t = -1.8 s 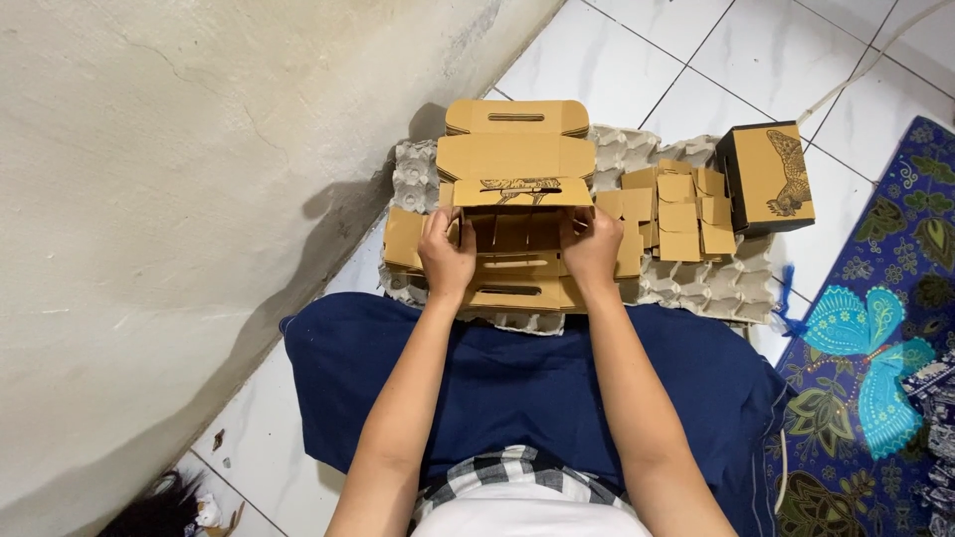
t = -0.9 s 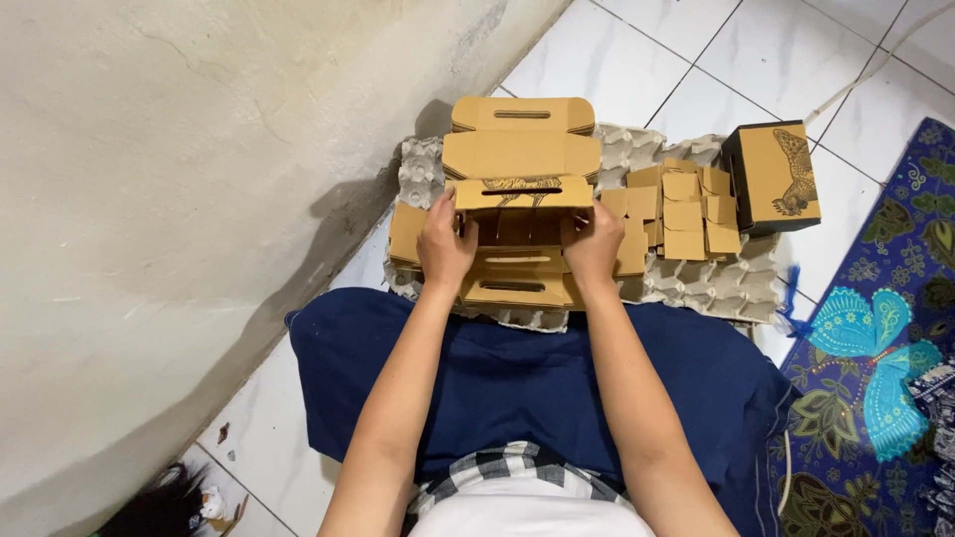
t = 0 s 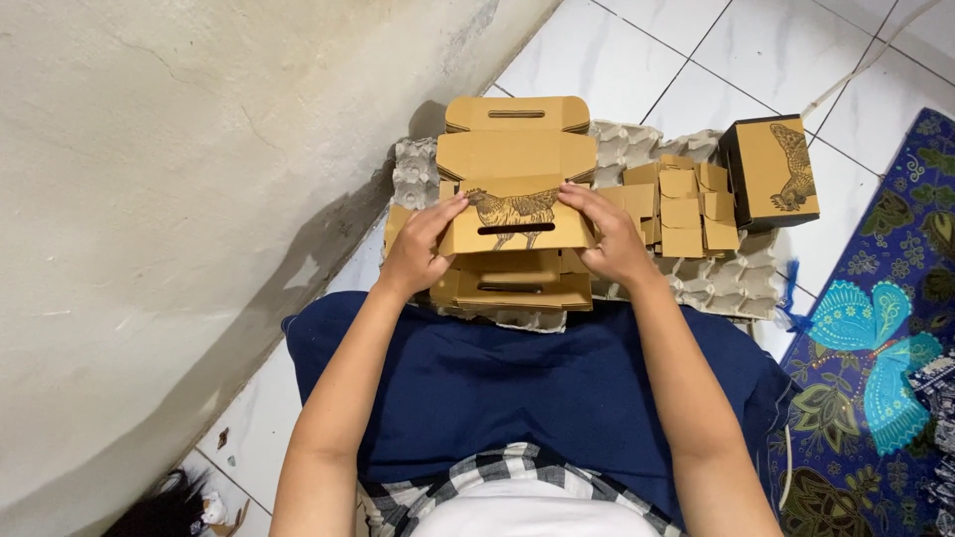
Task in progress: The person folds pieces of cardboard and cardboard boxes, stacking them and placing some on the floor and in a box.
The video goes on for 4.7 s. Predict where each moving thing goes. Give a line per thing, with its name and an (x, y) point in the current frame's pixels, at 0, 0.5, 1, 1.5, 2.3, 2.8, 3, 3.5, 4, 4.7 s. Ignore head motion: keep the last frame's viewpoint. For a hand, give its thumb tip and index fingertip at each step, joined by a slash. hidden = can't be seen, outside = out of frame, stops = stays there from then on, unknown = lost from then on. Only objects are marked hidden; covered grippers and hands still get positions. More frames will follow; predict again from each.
left hand: (456, 242)/(470, 201) (446, 267)/(473, 238) (461, 257)/(470, 230) (487, 241)/(459, 207) (514, 259)/(476, 210) (515, 258)/(476, 207) (518, 257)/(482, 212) (511, 265)/(480, 212) (508, 259)/(480, 215) (502, 231)/(471, 185)
right hand: (572, 240)/(557, 198) (591, 268)/(553, 233) (564, 244)/(560, 229) (579, 210)/(571, 200) (590, 202)/(588, 189) (560, 206)/(574, 159) (475, 226)/(441, 196) (465, 210)/(456, 225) (462, 250)/(463, 247) (550, 231)/(573, 151)

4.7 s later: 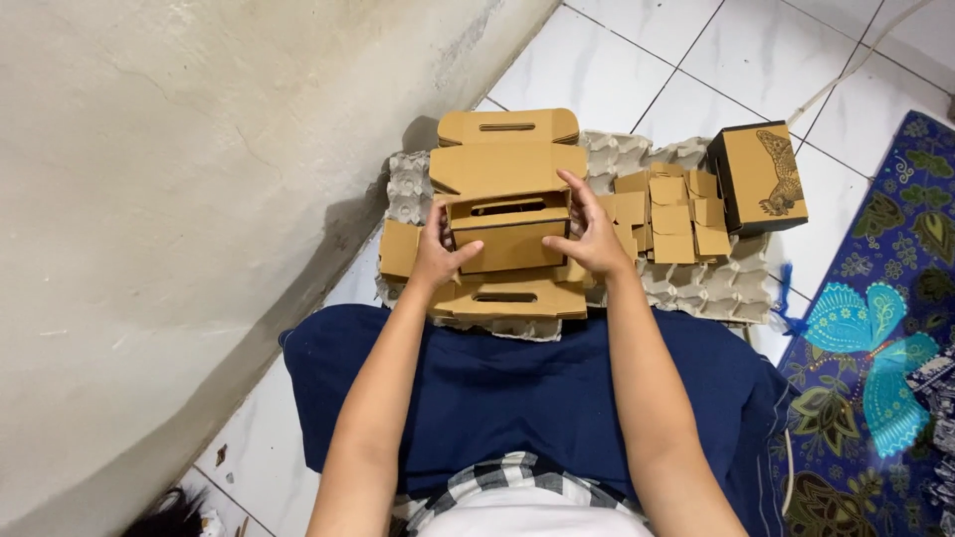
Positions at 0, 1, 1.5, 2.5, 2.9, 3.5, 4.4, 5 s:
left hand: (491, 241)/(460, 197) (479, 234)/(456, 189) (478, 235)/(462, 197) (476, 234)/(468, 203) (476, 248)/(469, 234) (496, 248)/(461, 245) (488, 246)/(466, 202) (480, 247)/(468, 206)
right hand: (538, 240)/(558, 161) (543, 234)/(562, 191) (542, 229)/(557, 198) (542, 230)/(556, 191) (543, 246)/(554, 225) (517, 245)/(553, 240) (576, 215)/(586, 186) (492, 252)/(530, 202)

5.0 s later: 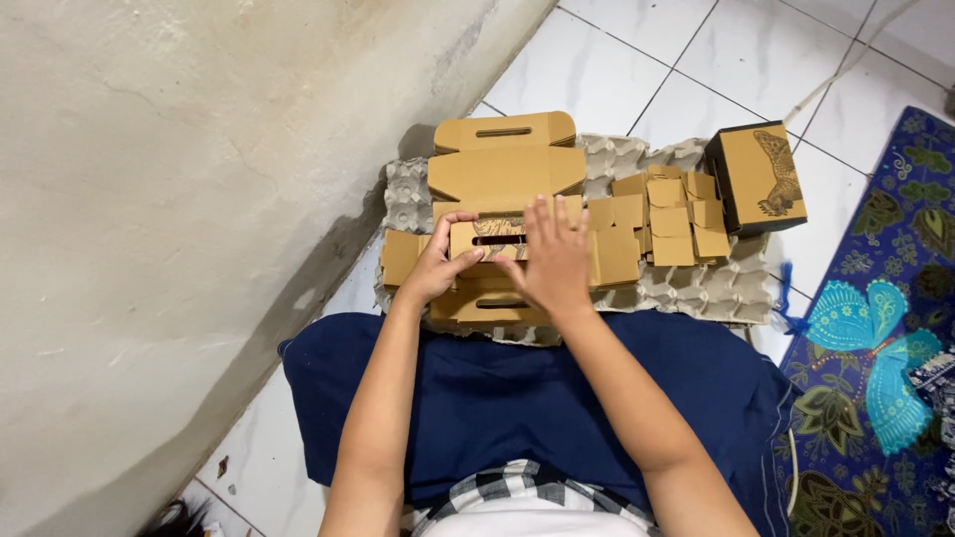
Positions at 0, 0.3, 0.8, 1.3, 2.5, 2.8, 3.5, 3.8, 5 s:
brown cardboard box with chicken print: (504, 246) (512, 242) (513, 244) (535, 237) (541, 239) (513, 242) (503, 238) (502, 225) (519, 238)
left hand: (479, 252)/(466, 212) (523, 261)/(522, 221) (516, 246)/(462, 204) (556, 285)/(524, 198) (500, 266)/(456, 194) (502, 229)/(501, 204) (427, 212)/(449, 208) (469, 235)/(446, 203) (465, 226)/(461, 204)
right hand: (491, 257)/(528, 207) (501, 271)/(542, 204) (525, 259)/(583, 192) (544, 262)/(530, 180) (539, 267)/(570, 181) (507, 268)/(550, 187) (555, 254)/(533, 223) (538, 267)/(552, 211) (565, 235)/(567, 216)

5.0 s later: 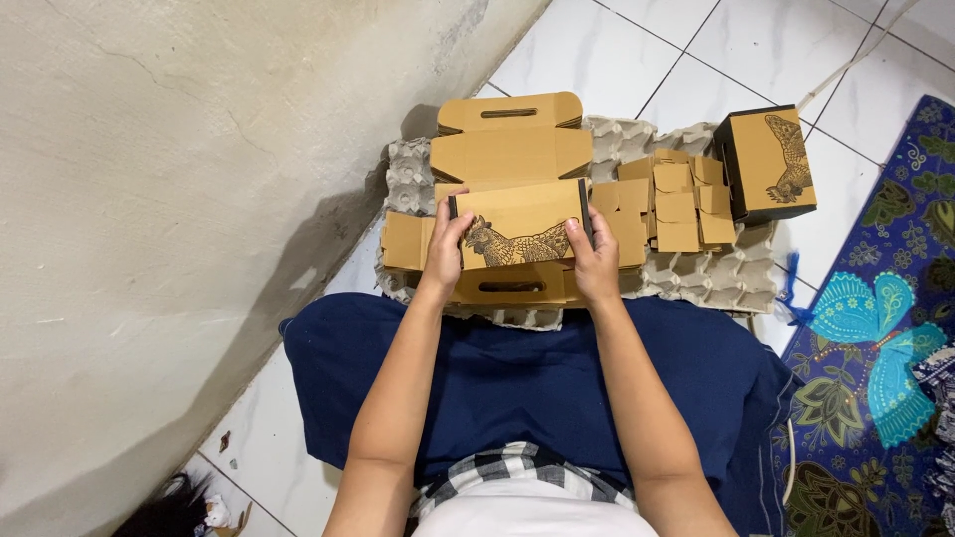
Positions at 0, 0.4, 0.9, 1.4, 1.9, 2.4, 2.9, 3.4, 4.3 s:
brown cardboard box with chicken print: (521, 225) (521, 228) (526, 234) (535, 242) (540, 244) (664, 183) (787, 160) (779, 159) (782, 153)
left hand: (467, 211)/(462, 189) (507, 241)/(464, 181) (470, 212)/(472, 193) (478, 215)/(492, 203) (472, 215)/(491, 196) (504, 219)/(485, 197) (513, 234)/(484, 197) stops
right hand: (568, 223)/(571, 202) (569, 231)/(581, 200) (579, 224)/(614, 192) (511, 262)/(543, 192) (573, 233)/(592, 194) (696, 216)/(732, 205) (815, 190)/(831, 210) (810, 188)/(822, 208) (737, 178)/(794, 171)

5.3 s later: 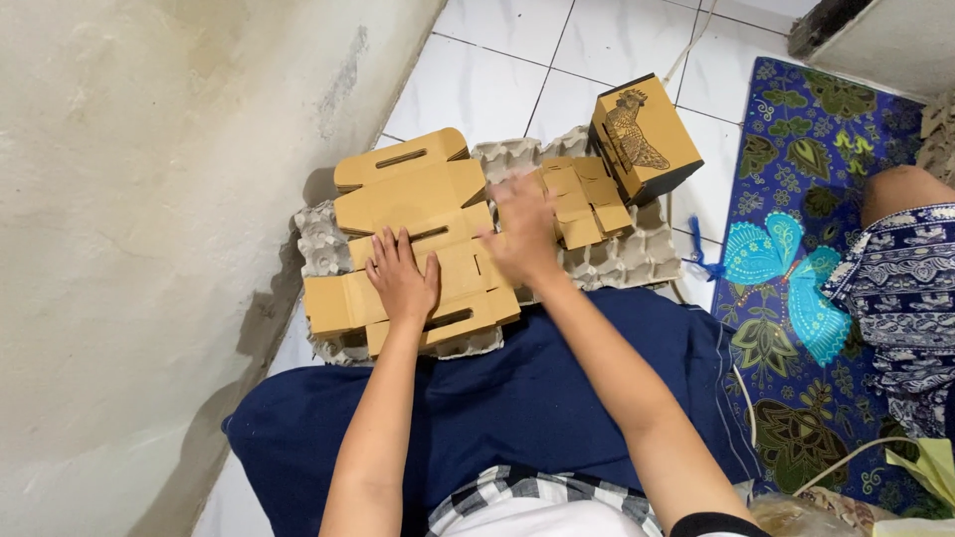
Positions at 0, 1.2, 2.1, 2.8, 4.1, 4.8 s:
left hand: (433, 257)/(405, 232) (363, 272)/(311, 258) (428, 374)/(409, 304) (396, 300)/(397, 290) (400, 310)/(404, 289) (439, 276)/(448, 242)
right hand: (468, 231)/(483, 186) (477, 232)/(509, 195) (502, 339)/(482, 285) (487, 267)/(491, 265) (440, 287)/(444, 246) (443, 283)/(449, 250)

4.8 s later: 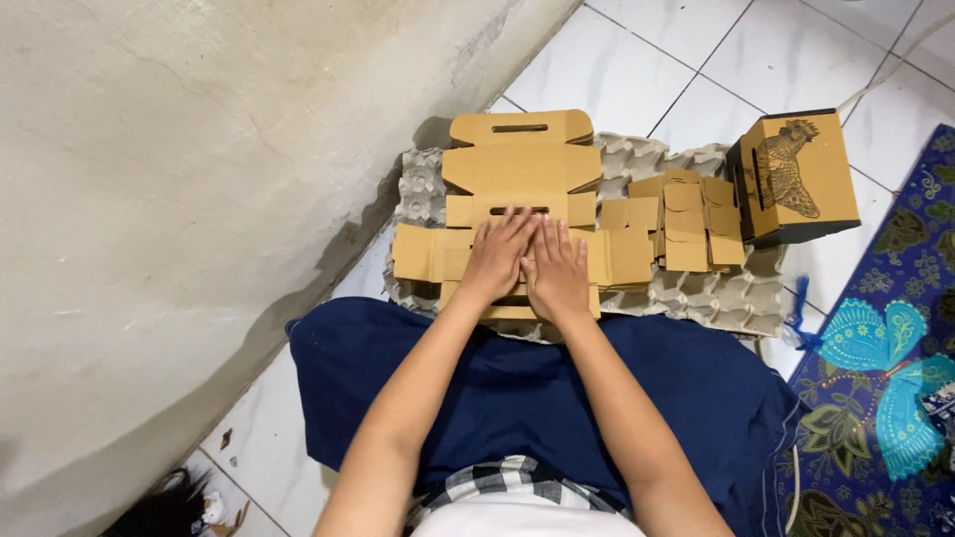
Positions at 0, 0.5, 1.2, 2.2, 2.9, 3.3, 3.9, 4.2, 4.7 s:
left hand: (521, 249)/(541, 217) (497, 244)/(485, 211) (493, 253)/(469, 210) (474, 297)/(450, 225) (453, 266)/(447, 259) (450, 225)/(428, 222) (525, 245)/(514, 212) (517, 245)/(515, 213) (467, 238)/(448, 208)
right hand: (522, 257)/(536, 226) (519, 252)/(556, 225) (539, 239)/(577, 203) (568, 304)/(585, 254) (594, 258)/(610, 257) (578, 215)/(614, 209) (569, 221)/(601, 216) (493, 241)/(509, 202) (532, 233)/(559, 200)

